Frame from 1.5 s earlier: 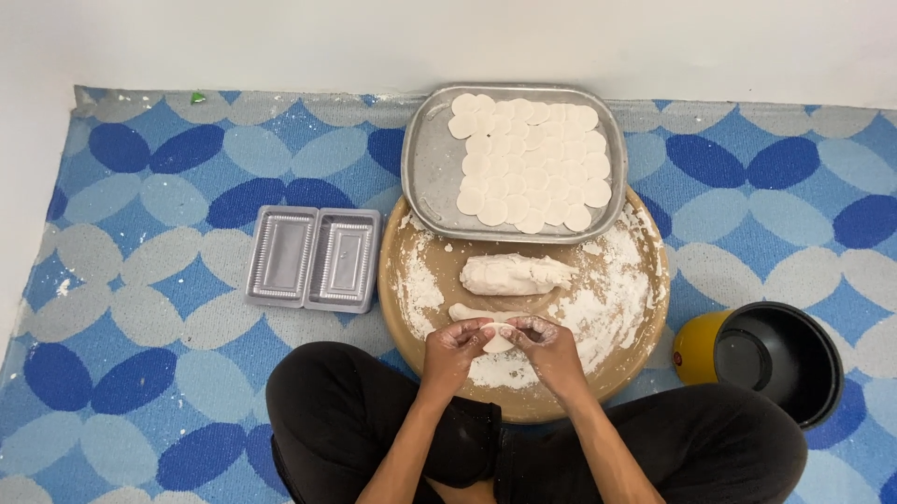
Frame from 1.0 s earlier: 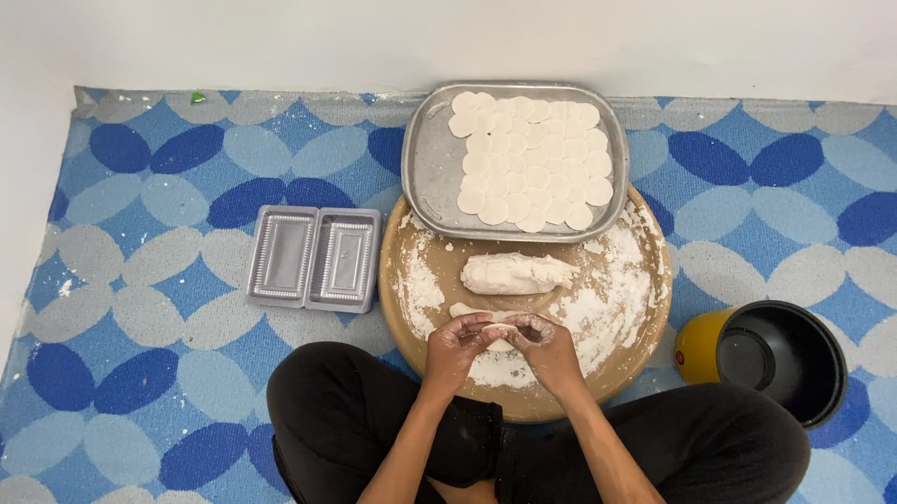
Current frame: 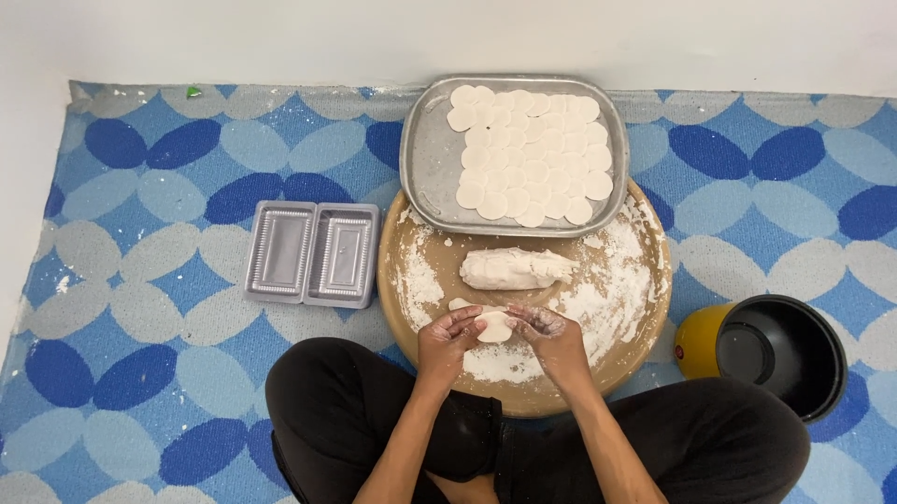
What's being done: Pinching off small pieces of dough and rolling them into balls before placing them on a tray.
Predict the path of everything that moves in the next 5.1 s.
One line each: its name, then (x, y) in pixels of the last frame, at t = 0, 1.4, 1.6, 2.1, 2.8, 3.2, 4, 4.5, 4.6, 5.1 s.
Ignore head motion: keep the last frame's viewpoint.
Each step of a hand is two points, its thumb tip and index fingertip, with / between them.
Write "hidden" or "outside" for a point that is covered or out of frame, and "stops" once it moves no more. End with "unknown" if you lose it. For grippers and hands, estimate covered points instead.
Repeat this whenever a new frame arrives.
flat round dough disc: (495, 326) (494, 325) (494, 325) (498, 323) (478, 316) (462, 282) (454, 126) stops
left hand: (484, 325)/(477, 309) (486, 324)/(484, 311) (481, 321)/(485, 308) (494, 334)/(487, 305) (483, 319)/(476, 300) (458, 277)/(454, 275) (451, 147)/(446, 120) (452, 137)/(454, 105) (450, 139)/(451, 106) (514, 315)/(532, 285)
right hand: (512, 330)/(515, 313) (506, 324)/(505, 316) (505, 324)/(505, 314) (511, 319)/(509, 310) (527, 322)/(521, 305) (524, 323)/(530, 309) (507, 326)/(510, 313) (512, 316)/(515, 301) (518, 314)/(521, 293) (542, 323)/(544, 302)

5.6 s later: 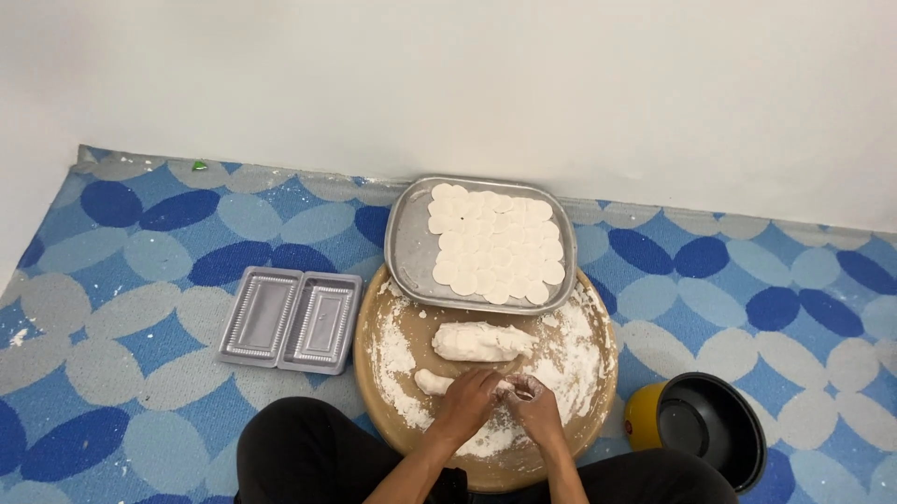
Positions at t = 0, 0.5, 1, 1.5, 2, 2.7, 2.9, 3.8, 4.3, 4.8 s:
small dough ball: hidden hidden hidden (511, 381) (512, 379) (480, 380) (473, 374) (482, 379) (483, 375) (482, 382)
thin dough roll: (451, 385) (443, 384) (446, 382) (446, 388) (444, 393) (419, 388) stops
left hand: (479, 395)/(505, 368) (492, 395)/(506, 360) (493, 390)/(503, 362) (488, 395)/(509, 363) (489, 401)/(510, 357) (484, 389)/(491, 370) (475, 375)/(476, 361) (476, 380)/(482, 369) (485, 394)/(486, 368) (478, 382)/(484, 383)
right hand: (505, 399)/(506, 385) (501, 391)/(510, 384) (523, 384)/(521, 377) (509, 391)/(520, 381) (517, 391)/(521, 380) (512, 392)/(500, 377) (505, 387)/(504, 367) (483, 400)/(486, 366) (494, 396)/(492, 382) (484, 406)/(486, 359)

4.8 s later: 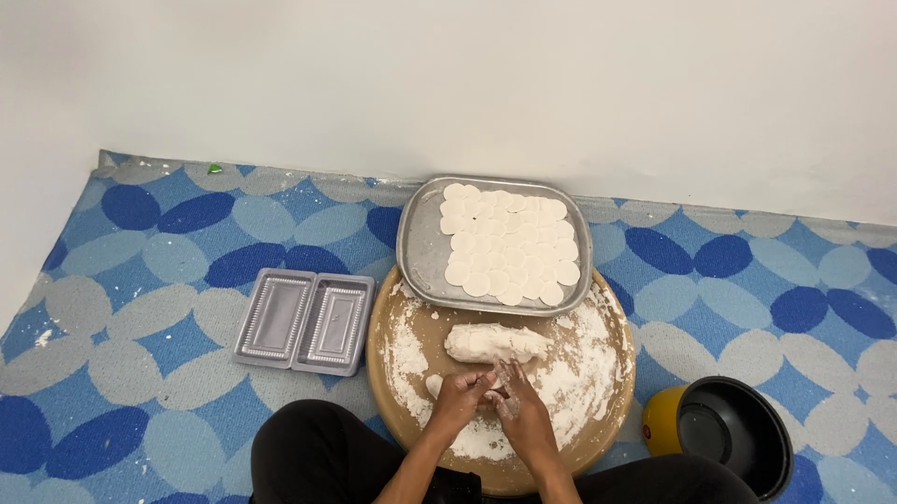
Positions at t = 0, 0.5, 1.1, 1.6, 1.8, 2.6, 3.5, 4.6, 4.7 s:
right hand: (500, 405)/(502, 358) (509, 388)/(502, 368) (496, 407)/(497, 370) (492, 412)/(496, 373) (494, 407)/(495, 371) (489, 412)/(485, 390) (499, 410)/(501, 367) (498, 406)/(494, 370) (496, 414)/(493, 369)

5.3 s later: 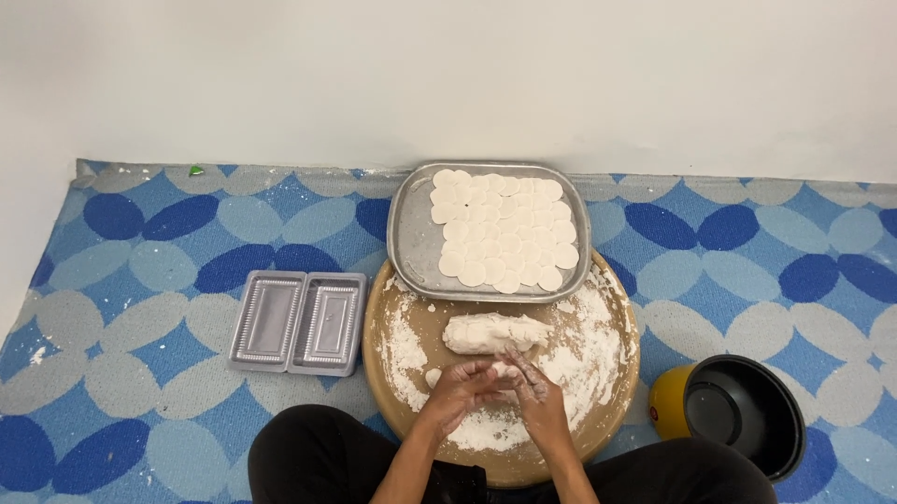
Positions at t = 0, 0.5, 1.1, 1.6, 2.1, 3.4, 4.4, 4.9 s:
left hand: (495, 378)/(502, 367) (495, 373)/(506, 370) (496, 378)/(497, 366) (495, 389)/(503, 375) (490, 374)/(492, 365) (484, 375)/(493, 371) (490, 372)/(493, 347) (486, 359)/(490, 344)
right hand: (511, 377)/(506, 355) (518, 383)/(512, 360) (497, 406)/(497, 352) (514, 385)/(506, 375) (501, 390)/(496, 355) (506, 383)/(504, 367) (498, 390)/(492, 358) (499, 389)/(496, 355)

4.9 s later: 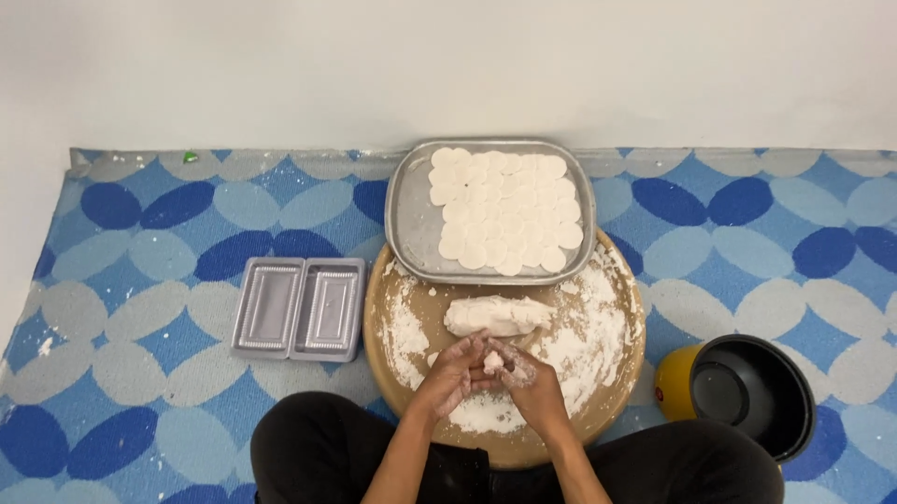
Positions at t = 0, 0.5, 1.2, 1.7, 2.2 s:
small dough ball: (492, 363) (498, 363) (480, 372) (509, 356) (481, 375)
left hand: (485, 349)/(490, 333) (474, 347)/(495, 345) (453, 333)/(499, 335) (440, 331)/(465, 360) (482, 359)/(474, 324)
right hand: (498, 378)/(495, 345) (500, 374)/(501, 351) (489, 387)/(485, 368) (506, 361)/(508, 345) (487, 387)/(488, 353)

